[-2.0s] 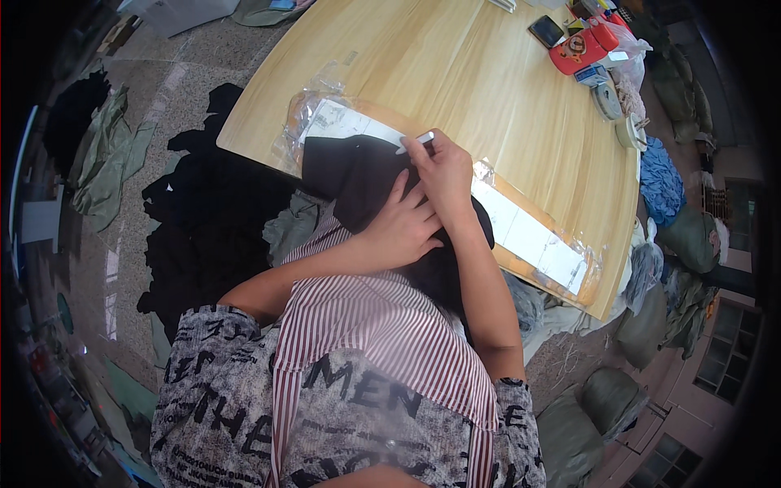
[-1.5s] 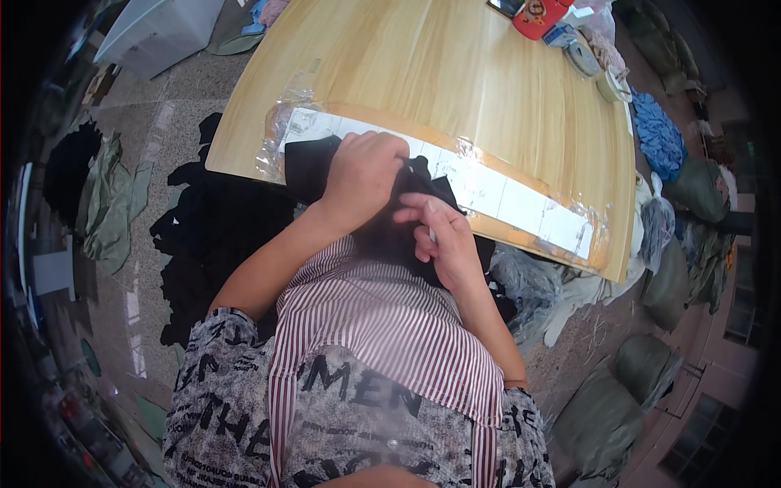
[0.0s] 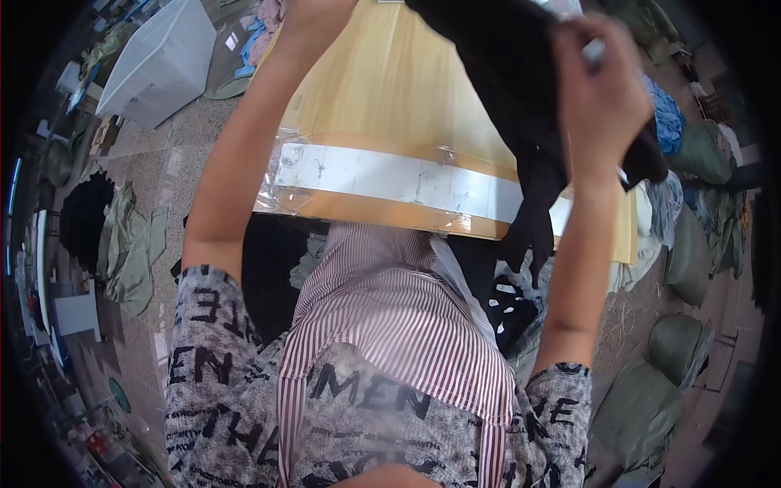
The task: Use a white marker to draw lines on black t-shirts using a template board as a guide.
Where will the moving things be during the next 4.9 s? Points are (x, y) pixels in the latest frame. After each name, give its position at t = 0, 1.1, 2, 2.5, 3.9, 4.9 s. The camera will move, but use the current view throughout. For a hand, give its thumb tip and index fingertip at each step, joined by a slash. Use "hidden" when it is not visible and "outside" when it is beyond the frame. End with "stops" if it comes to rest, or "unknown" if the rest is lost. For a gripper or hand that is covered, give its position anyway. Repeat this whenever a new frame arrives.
white marker: (594, 50) (444, 192) (437, 192) (430, 181) (483, 168) (539, 200)
black t-shirt: (519, 79) (445, 121) (439, 122) (440, 121) (446, 112) hidden
left hand: outside (320, 175)/(327, 165) (420, 241)/(423, 190) (421, 238)/(422, 190) (408, 152)/(412, 146) (322, 339)/(320, 340)
right hand: (568, 36)/(577, 30) (442, 192)/(432, 184) (439, 156)/(429, 179) (417, 178)/(422, 177) (481, 155)/(473, 163) (543, 207)/(538, 202)

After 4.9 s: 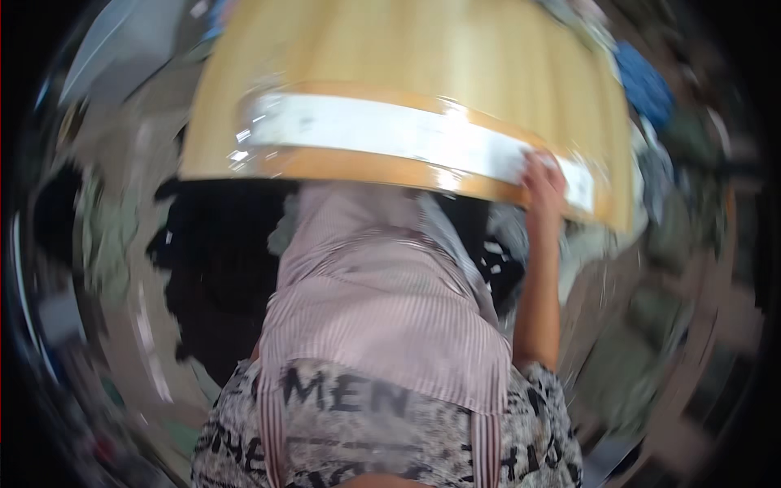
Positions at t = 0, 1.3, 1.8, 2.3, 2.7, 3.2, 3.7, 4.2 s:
white marker: (530, 154) hidden hidden hidden (459, 93) (454, 93) (390, 64) (386, 57)
black t-shirt: hidden (456, 297) (452, 303) (488, 287) (566, 308) (582, 144) (535, 136) (546, 153)
black t-shirt: hidden hidden hidden hidden hidden hidden (544, 123) (546, 145)
black t-shirt: hidden hidden hidden hidden hidden hidden (542, 75) (557, 99)
left hand: (309, 299)/(306, 300) (325, 178)/(324, 171) (331, 139)/(332, 132) (323, 145)/(327, 134) (387, 187)/(405, 183) (442, 93)/(445, 90) (377, 63)/(382, 61) (406, 79)/(419, 62)
right hand: (534, 159)/(529, 155) (485, 299)/(485, 323) (470, 282)/(474, 292) (502, 300)/(504, 296) (595, 325)/(593, 308) (660, 134)/(647, 117) (599, 127)/(605, 124) (599, 233)/(601, 228)

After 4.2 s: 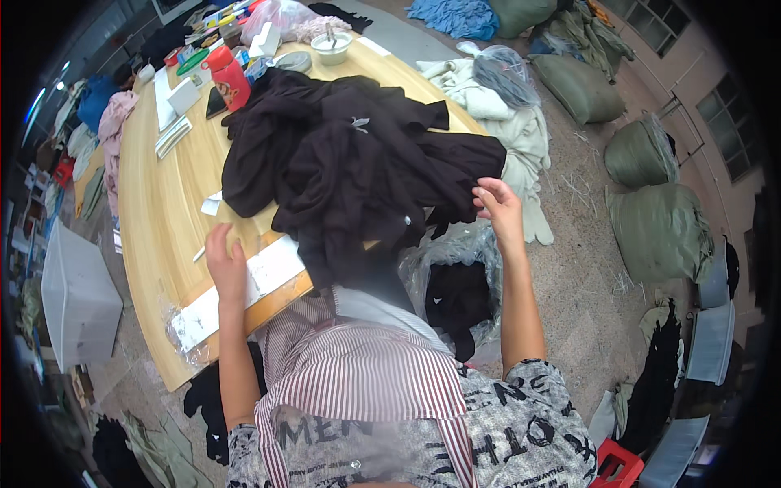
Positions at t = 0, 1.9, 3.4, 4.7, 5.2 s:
black t-shirt: (372, 183) (334, 340) hidden hidden hidden
black t-shirt: (360, 165) (360, 165) (306, 293) (450, 267) (337, 334)
left hand: (232, 245)/(226, 226) (246, 384)/(248, 369) (169, 265)/(179, 256) (367, 269)/(359, 226) (192, 363)/(205, 353)
right hand: (476, 188)/(476, 180) (340, 232)/(341, 199) (410, 190)/(412, 174) (483, 205)/(463, 177) (472, 306)/(476, 297)

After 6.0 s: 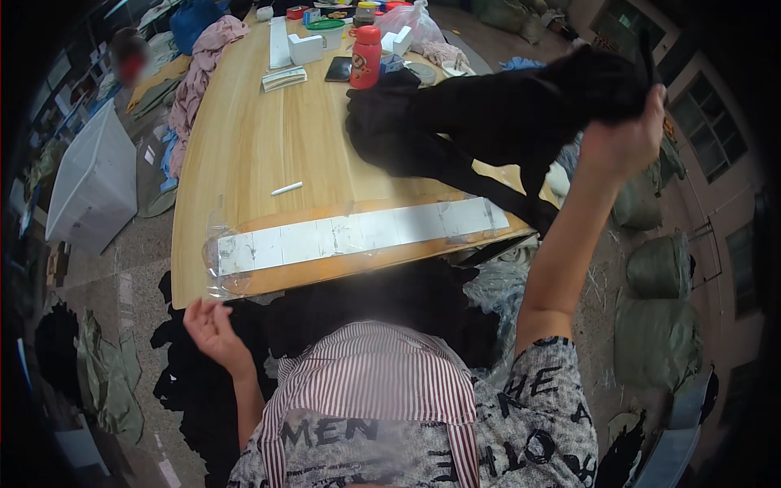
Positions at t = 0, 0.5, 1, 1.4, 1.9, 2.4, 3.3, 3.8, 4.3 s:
black t-shirt: (537, 107) (369, 332) (355, 313) hidden hidden hidden hidden hidden hidden
black t-shirt: (397, 137) (397, 137) (411, 108) (460, 232) (379, 321) (370, 326) hidden hidden hidden
black t-shirt: hidden hidden hidden hidden (488, 319) (466, 296) (539, 290) (503, 302) (549, 302)
left hand: (217, 314)/(200, 304) (354, 288)/(337, 249) (288, 308)/(273, 284) (261, 348)/(251, 333) (225, 381)/(220, 375) (253, 272)/(247, 273) (510, 302)/(503, 267) (489, 239)/(487, 241) (506, 281)/(483, 276)
right hand: (645, 87)/(629, 62) (404, 203)/(408, 188) (486, 59)/(491, 72) (256, 413)/(265, 382) (386, 338)/(388, 300) (453, 317)/(466, 319) (454, 307)/(459, 292) (462, 324)/(469, 331) (483, 295)/(484, 288)

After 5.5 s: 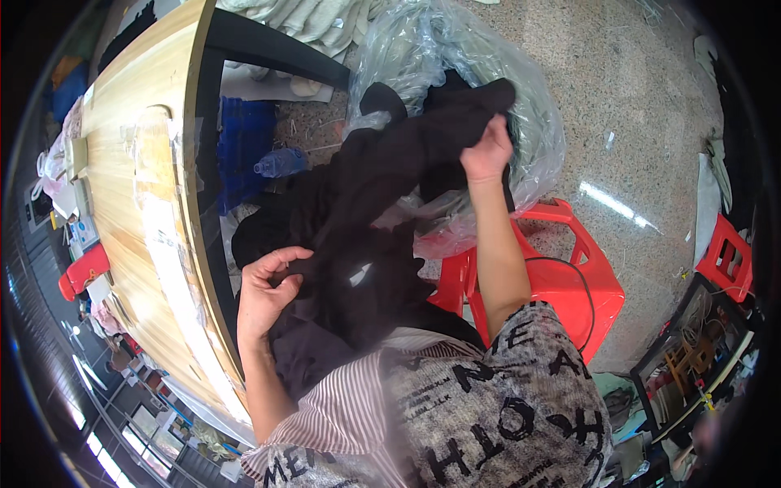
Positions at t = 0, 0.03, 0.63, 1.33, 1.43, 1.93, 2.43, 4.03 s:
black t-shirt: (384, 171) (387, 169) (394, 142) (370, 169) (364, 169) (359, 273) (359, 254) (306, 326)
black t-shirt: (467, 129) (467, 129) (467, 129) (467, 129) (467, 129) (467, 129) (467, 125) (163, 271)
left hand: (295, 280)/(306, 256) (294, 281)/(305, 256) (312, 297)/(331, 277) (311, 286)/(291, 239) (283, 295)/(266, 269) (263, 332)/(268, 332) (287, 275)/(291, 278) (314, 384)/(308, 383)
right hand: (490, 115)/(479, 109) (494, 120)/(482, 112) (426, 117)/(420, 119) (271, 290)/(304, 300) (268, 321)/(295, 318) (371, 220)/(372, 219) (438, 140)/(462, 142) (216, 314)/(207, 304)

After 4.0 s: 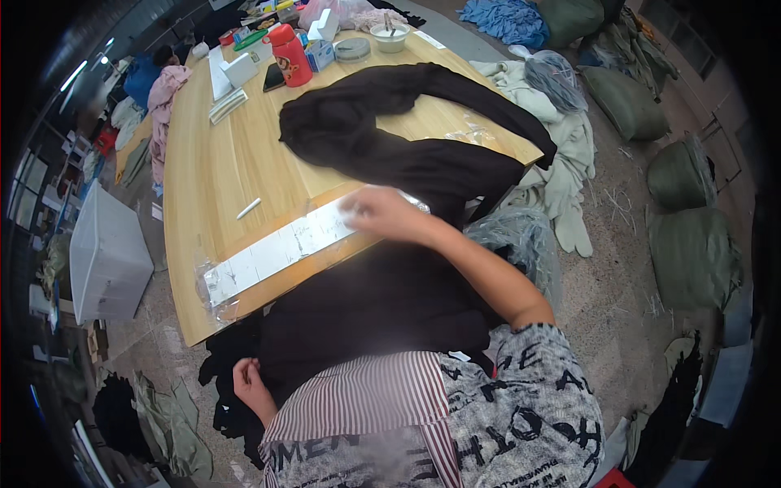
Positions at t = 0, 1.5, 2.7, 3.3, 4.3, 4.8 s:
black t-shirt: (390, 140) (365, 136) (416, 149) (405, 168) (372, 325) (404, 276)
left hand: (252, 364)/(247, 357) (332, 250)/(335, 234) (338, 78)/(344, 80) (189, 127)/(195, 81) (115, 336)/(125, 346) (156, 360)/(157, 359)
right hand: (354, 209)/(353, 195) (362, 102)/(365, 103) (484, 156)/(490, 141) (404, 237)/(417, 192) (441, 361)/(399, 320) (370, 292)/(371, 260)

